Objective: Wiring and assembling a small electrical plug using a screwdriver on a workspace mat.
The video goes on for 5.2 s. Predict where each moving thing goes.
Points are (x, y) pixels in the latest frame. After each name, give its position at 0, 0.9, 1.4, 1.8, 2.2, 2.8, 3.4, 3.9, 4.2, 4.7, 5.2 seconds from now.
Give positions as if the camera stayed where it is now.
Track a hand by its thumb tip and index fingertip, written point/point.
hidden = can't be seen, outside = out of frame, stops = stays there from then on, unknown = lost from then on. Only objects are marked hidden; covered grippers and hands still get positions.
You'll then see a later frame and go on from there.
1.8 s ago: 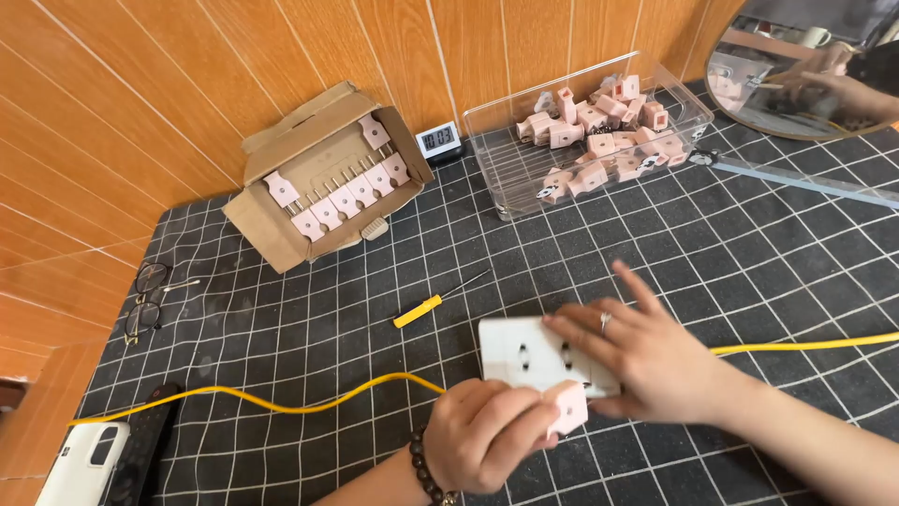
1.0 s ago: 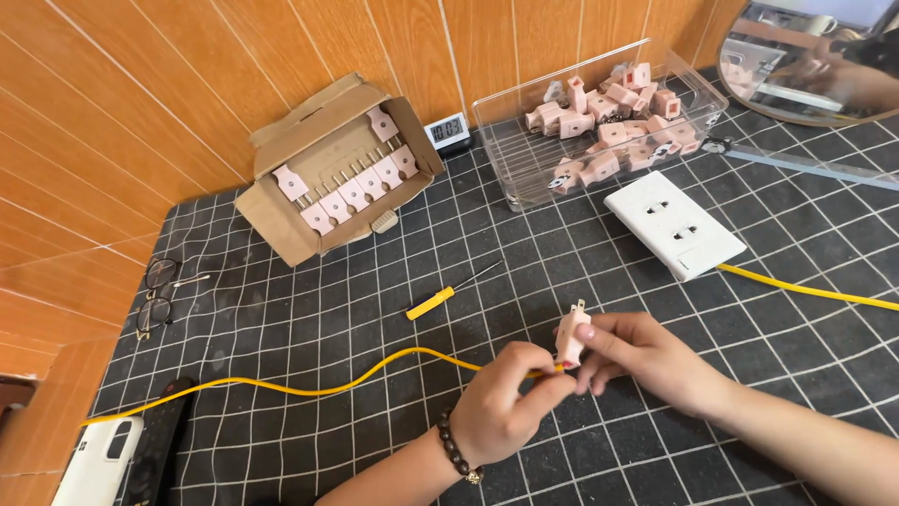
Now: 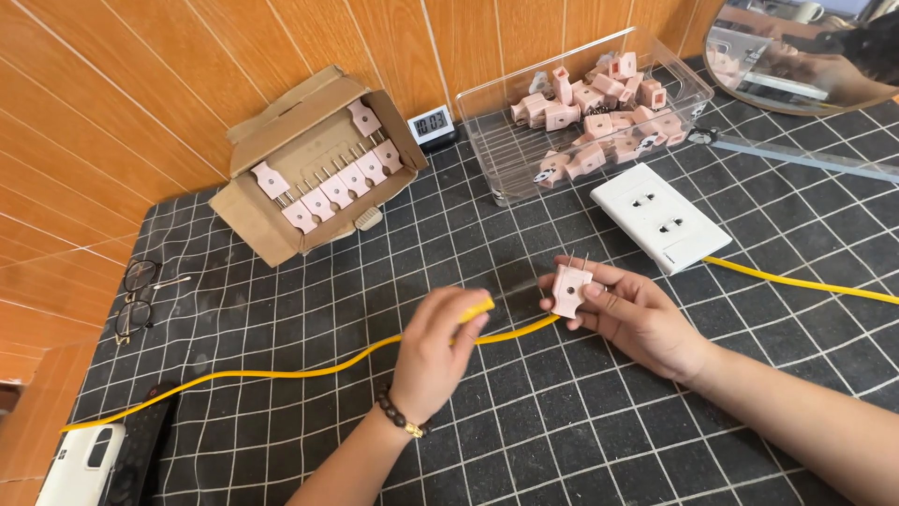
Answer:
yellow-handled screwdriver: (489, 304) (490, 316) stops
metal plug prong: (586, 261) (578, 265) (571, 273) (570, 275) (570, 273) (576, 271) stops
left hand: (482, 311)/(487, 290) (469, 323)/(497, 313) (475, 331)/(482, 314) (465, 312)/(477, 304) (461, 315)/(475, 306) (469, 321)/(482, 296) (479, 322)/(481, 302) (474, 320)/(487, 301) (473, 321)/(483, 295) (469, 315)/(482, 304) (487, 334)/(486, 307)
right hand: (582, 290)/(554, 257) (583, 287)/(549, 269) (573, 303)/(552, 274) (565, 305)/(552, 280) (568, 302)/(554, 278) stops

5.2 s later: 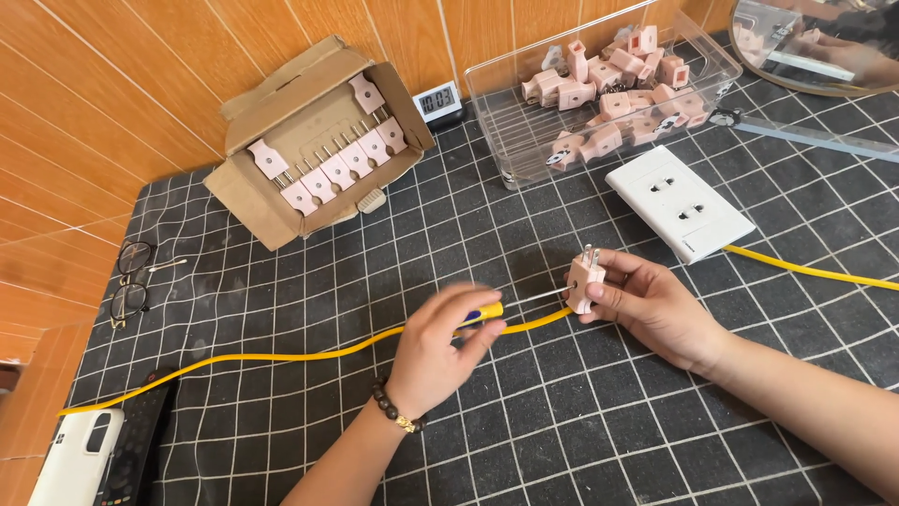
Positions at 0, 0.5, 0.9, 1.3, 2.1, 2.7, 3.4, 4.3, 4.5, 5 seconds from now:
yellow-handled screwdriver: (500, 308) (502, 305) (507, 313) (500, 323) (523, 373) (528, 386) (510, 321) (515, 310) (510, 321) (505, 311)
pink plug body: (586, 284) (590, 285) (604, 280) (597, 281) (650, 267) (649, 250) stops
pink plug cover half: hidden hidden (587, 274) (575, 278) (616, 263) (602, 245) stops
metal plug prong: (596, 256) (602, 256) (617, 256) (599, 265) (575, 266) (587, 283) (592, 271) stops
metal plug prong: (589, 253) (594, 254) (606, 255) hidden hidden hidden (578, 266) (582, 271) stops
left hand: (501, 326)/(500, 298) (491, 313)/(501, 300) (497, 320)/(507, 309) (502, 329)/(506, 303) (532, 349)/(521, 343) (534, 360)/(529, 352) (517, 345)/(497, 282) (489, 328)/(517, 316) (489, 326)/(499, 312) (497, 317)/(503, 302)
right hand: (585, 288)/(569, 260) (588, 284)/(574, 265) (594, 276)/(580, 255) (594, 273)/(577, 271) (610, 260)/(606, 243) (590, 312)/(587, 291) (604, 283)/(587, 268) (603, 286)/(590, 278) stops

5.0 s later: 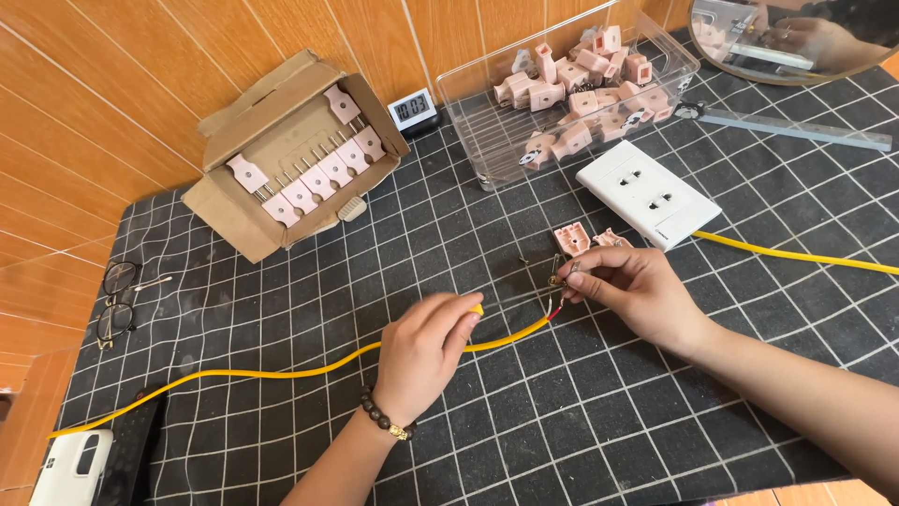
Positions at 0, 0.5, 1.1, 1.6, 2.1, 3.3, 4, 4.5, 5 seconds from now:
yellow-handled screwdriver: (480, 309) (499, 367) (502, 380) (480, 314) (479, 314) (484, 308) (500, 356) (494, 343) (448, 310)
yellow cable: (309, 374) (313, 372) (319, 373) (317, 374) (316, 374) (319, 367) (314, 368) (313, 357) (289, 347)
metal plug prong: (567, 271) (573, 268) (562, 290) (562, 293) (563, 293) (566, 281) (569, 271) (568, 267) (580, 263)
metal plug prong: (555, 268) (554, 270) (562, 271) (564, 273) (563, 274) hidden hidden (558, 289) (558, 293)
left hand: (473, 315)/(479, 300) (510, 349)/(496, 348) (516, 360)/(501, 356) (476, 318)/(476, 303) (474, 318)/(477, 303) (477, 326)/(482, 289) (495, 345)/(491, 337) (481, 334)/(483, 323) (445, 301)/(446, 275)
right hand: (572, 283)/(560, 273) (573, 277)/(564, 271) (570, 287)/(551, 285) (572, 283)/(558, 284) (569, 285)/(560, 286) (573, 281)/(567, 279) (580, 269)/(566, 270) (574, 267)/(570, 268) (588, 253)/(582, 256)

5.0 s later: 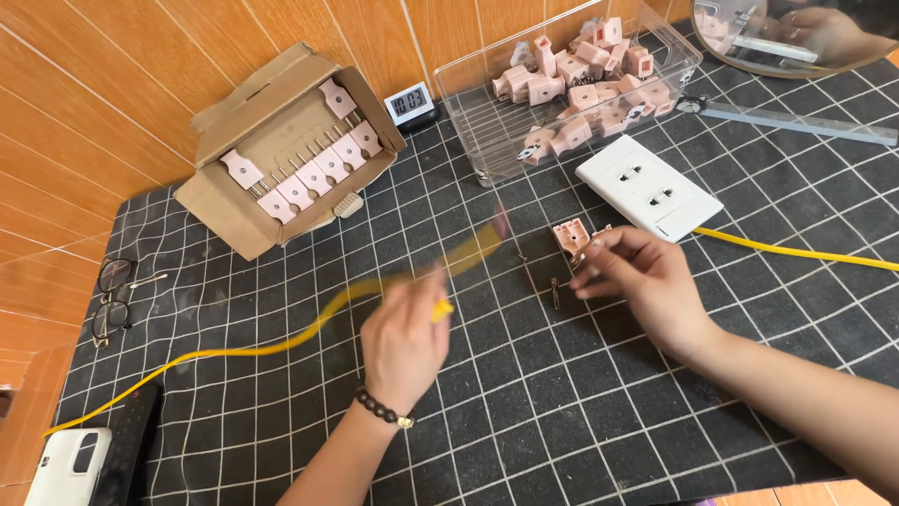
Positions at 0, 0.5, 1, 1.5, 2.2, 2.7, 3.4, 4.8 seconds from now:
yellow-handled screwdriver: (444, 308) (516, 402) (506, 404) (504, 404) (503, 406) (485, 399) (496, 409) (497, 400)
yellow cable: (281, 347) (245, 280) stops
pink plug body: (605, 232) (605, 232) (611, 258) (616, 280) (640, 295) (561, 343) (552, 358) (558, 357)
metal plug prong: (577, 260) (544, 371) (538, 366) stops
left hand: (441, 299)/(441, 273) (524, 364)/(548, 349) (522, 364)/(526, 359) (514, 362)/(524, 360) (511, 360)/(523, 358) (517, 361)/(524, 352) (520, 362)/(529, 354) (522, 364)/(519, 352)
right hand: (586, 250)/(579, 253) (544, 372)/(529, 369) (633, 265)/(595, 236) (639, 296)/(587, 272) (633, 301)/(637, 296) (542, 340)/(526, 342) (531, 382)/(518, 382) (538, 380)/(531, 386)

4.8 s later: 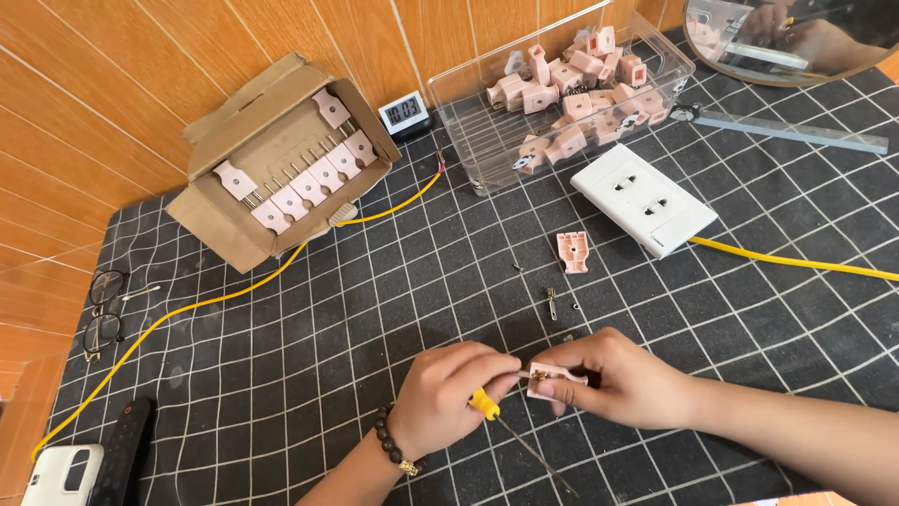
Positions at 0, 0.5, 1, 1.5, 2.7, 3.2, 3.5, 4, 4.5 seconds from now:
yellow-handled screwdriver: (494, 415) (469, 319) (495, 337) (491, 338) (495, 334) (496, 329) (493, 328) (496, 329) (499, 334)
pink plug body: (555, 379) (589, 281) (587, 281) (585, 286) (582, 289) (582, 290) (584, 287) (575, 284) (573, 297)
metal plug prong: (534, 375) (565, 270) (563, 270) (561, 274) (557, 275) (558, 275) (558, 274) (558, 268) (556, 282)
metal plug prong: (551, 304) (551, 304) (551, 304) (551, 304) (551, 304) (551, 304) (551, 304) (551, 304) (552, 333)
left hand: (519, 377)/(516, 365) (475, 337)/(455, 297) (491, 360)/(484, 331) (483, 355)/(480, 332) (489, 353)/(490, 326) (487, 348)/(496, 324) (490, 344)/(490, 316) (489, 343)/(494, 317) (497, 346)/(501, 326)
right hand: (535, 395)/(528, 400) (569, 293)/(571, 295) (574, 294)/(564, 284) (571, 303)/(563, 279) (568, 300)/(583, 305) (567, 302)/(578, 301) (568, 297)/(587, 308) (568, 280)/(543, 283) (568, 291)/(543, 298)

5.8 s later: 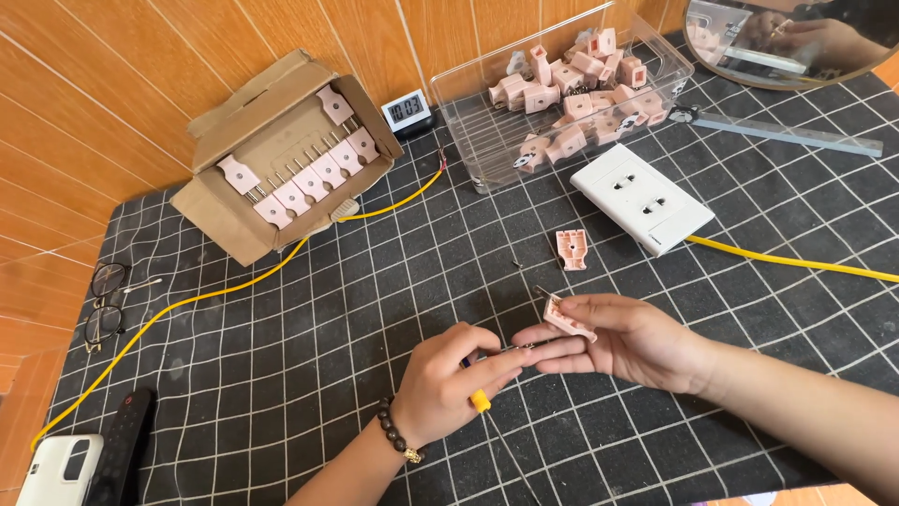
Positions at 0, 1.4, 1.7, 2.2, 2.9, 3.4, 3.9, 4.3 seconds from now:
yellow-handled screwdriver: (485, 409) (481, 410) (463, 362) (489, 313) (489, 321) (497, 321) (489, 321) (492, 315)
pink plug body: (567, 319) (547, 371) (554, 335) (575, 274) (573, 274) (576, 277) (575, 275) (592, 251)
metal plug prong: (545, 295) (529, 354) (541, 313) (559, 262) (555, 263) (557, 264) (557, 262) (583, 244)
metal plug prong: (520, 349) (526, 367) (530, 324) (553, 267) (551, 270) (550, 268) (550, 266) (577, 251)
left hand: (515, 361)/(530, 351) (512, 362)/(520, 358) (501, 356)/(494, 323) (483, 341)/(477, 315) (480, 341)/(476, 320) (494, 353)/(483, 310) (487, 339)/(491, 321) (486, 336)/(489, 316)
right hand: (565, 305)/(545, 325) (538, 376)/(531, 388) (545, 341)/(536, 348) (567, 282)/(549, 284) (565, 285)/(551, 284) (565, 293)/(571, 301) (565, 293)/(571, 303) (583, 262)/(572, 259)

